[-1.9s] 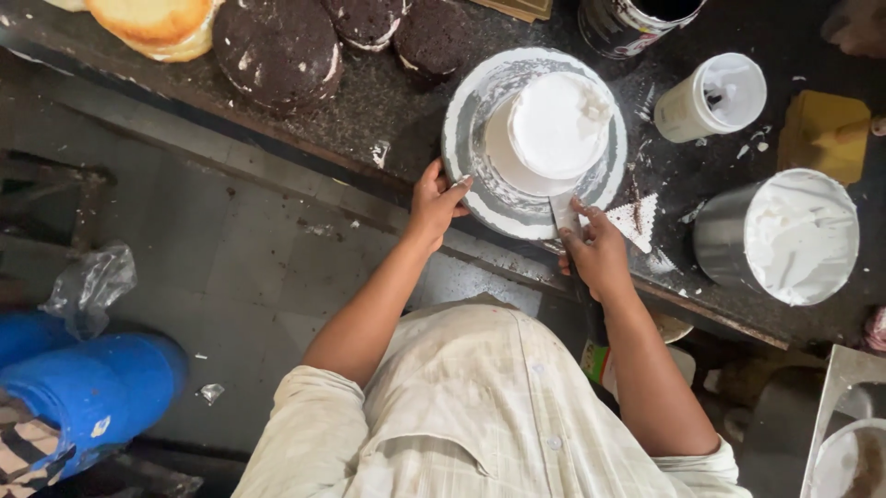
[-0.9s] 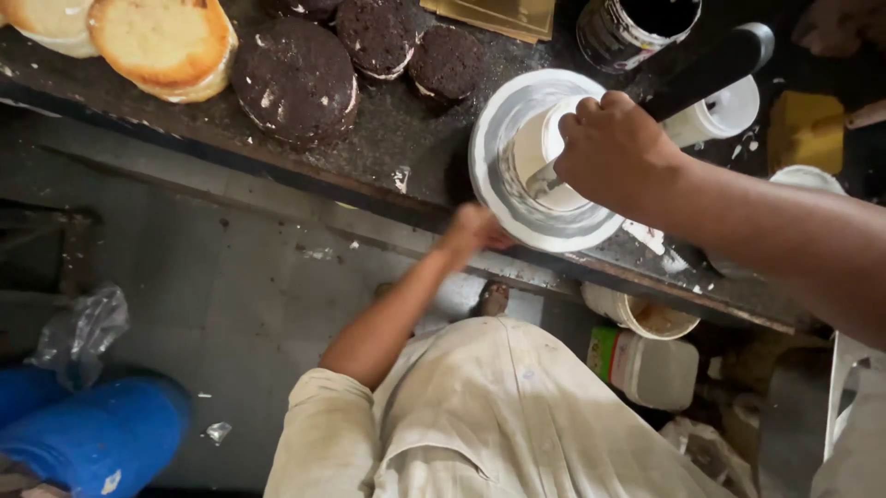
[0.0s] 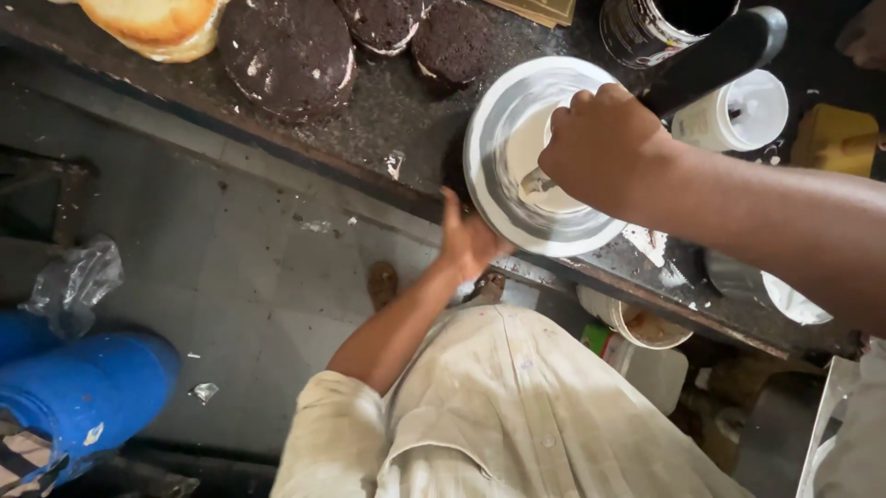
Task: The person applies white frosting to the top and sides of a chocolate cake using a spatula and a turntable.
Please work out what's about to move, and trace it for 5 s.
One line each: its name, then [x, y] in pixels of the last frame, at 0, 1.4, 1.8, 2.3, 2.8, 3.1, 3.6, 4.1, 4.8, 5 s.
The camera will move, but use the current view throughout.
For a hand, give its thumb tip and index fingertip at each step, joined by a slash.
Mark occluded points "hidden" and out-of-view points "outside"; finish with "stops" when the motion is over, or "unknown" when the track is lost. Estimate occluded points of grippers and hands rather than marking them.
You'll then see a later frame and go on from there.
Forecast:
metal cake turntable: [551, 158] [553, 158] [547, 152] [545, 146] [549, 137] [544, 145] [554, 148] [554, 141] [556, 123] [556, 123]
white frosted cake: [537, 149] [542, 148] [542, 141] [540, 134] [546, 124] [547, 128] [554, 139] [578, 131] [632, 126] [632, 126]
long icing spatula with black handle: [651, 105] [658, 114] [657, 109] [661, 102] [675, 80] [679, 90] [686, 101] [753, 237] [804, 340] [802, 330]
left hand: [425, 188]/[493, 181] [435, 174]/[505, 189] [404, 166]/[475, 165] [393, 168]/[470, 157] [402, 164]/[470, 153] [423, 165]/[489, 158] [414, 160]/[476, 151] [476, 151]/[481, 145] [584, 262]/[581, 277] [648, 312]/[640, 320]
right hand: [585, 176]/[583, 167] [594, 175]/[587, 169] [595, 173]/[594, 169] [604, 169]/[598, 166] stops

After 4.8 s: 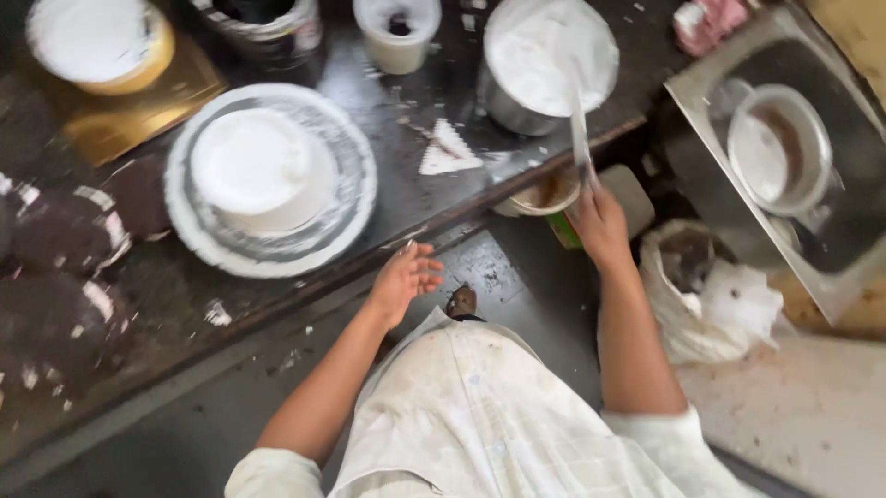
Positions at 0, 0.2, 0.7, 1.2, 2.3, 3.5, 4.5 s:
metal cake turntable: [271, 181] [271, 181] [271, 181] [271, 181] [271, 181] [292, 188] [293, 185]
white frosted cake: [260, 169] [260, 169] [260, 169] [260, 169] [260, 169] [266, 188] [270, 181]
long icing spatula with black handle: [581, 152] [599, 131] [684, 269] [461, 207] [390, 230] [362, 163] [362, 163]
white triangular serrated scraper: [447, 151] [447, 151] [447, 151] [447, 151] [488, 124] [350, 185] [350, 205]
left hand: [412, 248]/[429, 253] [491, 229]/[500, 234] [539, 289]/[541, 282] [444, 286]/[445, 277] [382, 264]/[347, 257] [280, 269]/[283, 265] [326, 273]/[330, 275]
right hand: [581, 194]/[571, 198] [572, 175]/[576, 166] [575, 277]/[564, 279] [489, 190]/[501, 171] [507, 150]/[509, 150] [371, 209]/[375, 195] [361, 236]/[355, 210]

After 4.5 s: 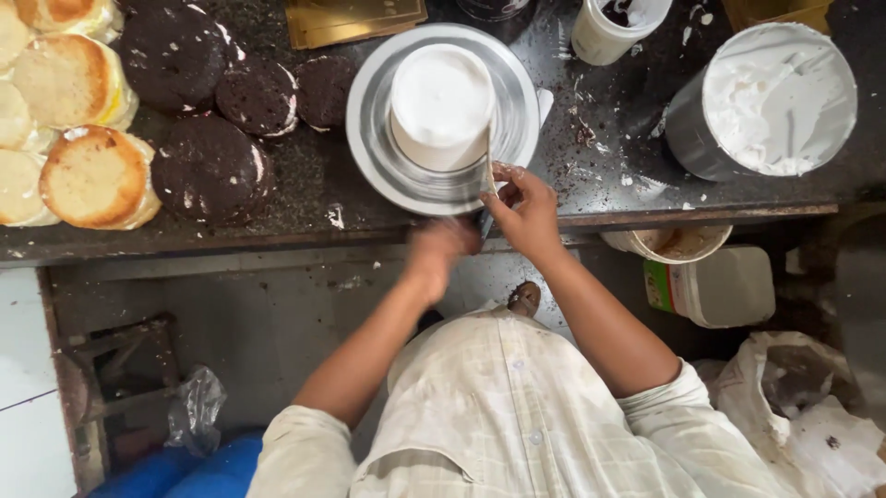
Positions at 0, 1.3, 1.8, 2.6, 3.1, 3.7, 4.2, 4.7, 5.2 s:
white triangular serrated scraper: [490, 159] [489, 166] [486, 166] [486, 168] [481, 171] [487, 169] [489, 171] [490, 172] [579, 194]
left hand: [432, 214]/[434, 217] [401, 190]/[409, 200] [456, 234]/[460, 241] [454, 231]/[455, 231] [408, 208]/[408, 208] [399, 190]/[414, 187] [423, 215]/[434, 215] [448, 243]/[456, 248] [337, 186]/[373, 189]
right hand: [486, 194]/[492, 166] [487, 200]/[493, 176] [487, 205]/[492, 181] [484, 209]/[490, 182] [480, 213]/[486, 187] [480, 208]/[488, 181] [486, 206]/[492, 179] [488, 211]/[494, 185] [602, 233]/[601, 223]

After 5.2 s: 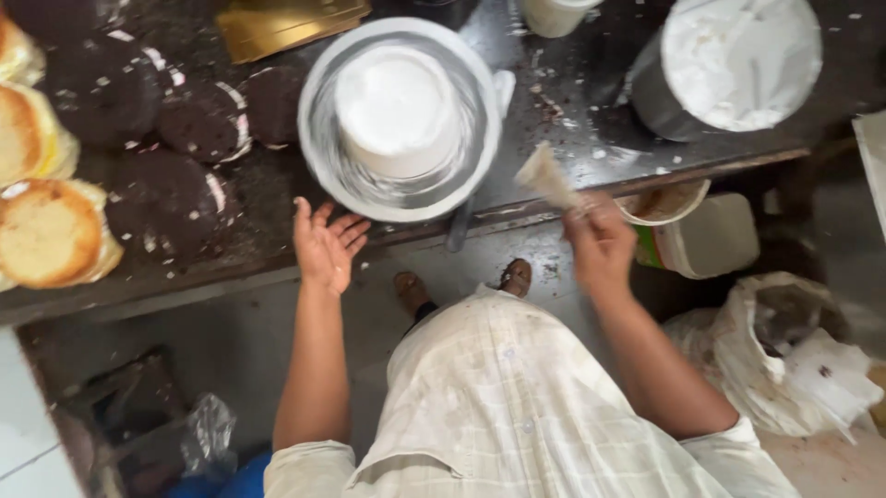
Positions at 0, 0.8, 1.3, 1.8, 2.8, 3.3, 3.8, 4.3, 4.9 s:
white triangular serrated scraper: [545, 176] [508, 125] [468, 139] [465, 144] [456, 153] [455, 159] [457, 160] [650, 99] [506, 125]
left hand: [298, 201]/[338, 197] [286, 90]/[278, 90] [340, 197]/[342, 208] [357, 203]/[369, 210] [364, 204]/[376, 211] [426, 224]/[436, 229] [440, 249]/[446, 236] [421, 239]/[424, 226] [291, 132]/[306, 137]
right hand: [574, 212]/[572, 202] [530, 163]/[522, 161] [488, 174]/[480, 166] [480, 183]/[473, 167] [465, 198]/[465, 178] [465, 203]/[466, 179] [471, 205]/[469, 182] [660, 158]/[661, 129] [529, 167]/[524, 145]

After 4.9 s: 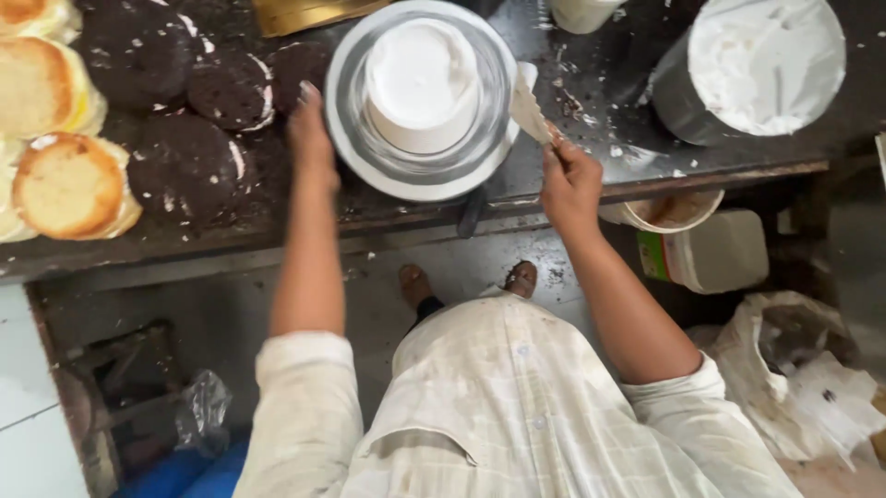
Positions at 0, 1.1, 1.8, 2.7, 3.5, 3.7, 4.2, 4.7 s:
long icing spatula with black handle: [479, 201] [479, 201] [479, 201] [479, 201] [510, 160] [530, 145] outside outside
white triangular serrated scraper: [527, 109] [481, 138] [473, 142] [477, 140] [641, 116] [579, 134] stops
left hand: [317, 103]/[330, 110] [355, 174]/[353, 180] [395, 182]/[397, 202] [461, 255]/[461, 246] [480, 225]/[458, 197] [495, 218]/[470, 184] [588, 249]/[584, 215] [584, 260]/[584, 231]
right hand: [547, 151]/[544, 130] [484, 176]/[486, 156] [478, 185]/[482, 161] [481, 186]/[483, 163] [648, 159]/[652, 133] [625, 150]/[633, 134] [675, 160]/[683, 164] [782, 134]/[770, 131]

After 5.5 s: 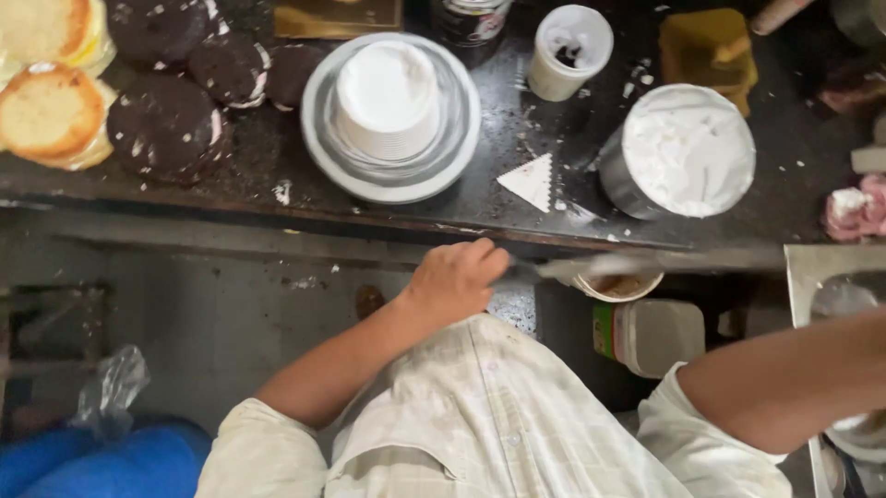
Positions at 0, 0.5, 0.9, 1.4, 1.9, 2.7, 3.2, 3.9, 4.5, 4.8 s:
white frosted cake: [388, 97] [388, 97] [403, 107] [400, 104] [400, 103] [383, 91] stops
long icing spatula with black handle: [565, 268] [498, 133] [472, 147] [454, 147] [398, 127] [519, 178] [464, 122] [408, 119] [474, 185] [461, 148]
left hand: [491, 285]/[496, 264] [485, 261]/[475, 230] [352, 180]/[360, 181] [385, 195]/[388, 196] [378, 192]/[382, 195] [461, 250]/[474, 225] [441, 217]/[446, 204] [356, 187]/[362, 189] [442, 248]/[441, 227] [419, 236]/[423, 224]
right hand: [872, 210]/[869, 197] [500, 185]/[521, 154] [499, 194]/[509, 174] [488, 190]/[497, 180] [440, 169]/[449, 160] [691, 186]/[692, 182] [481, 179]/[491, 168] [446, 159]/[455, 158] [613, 148]/[620, 146] [666, 199]/[662, 187]

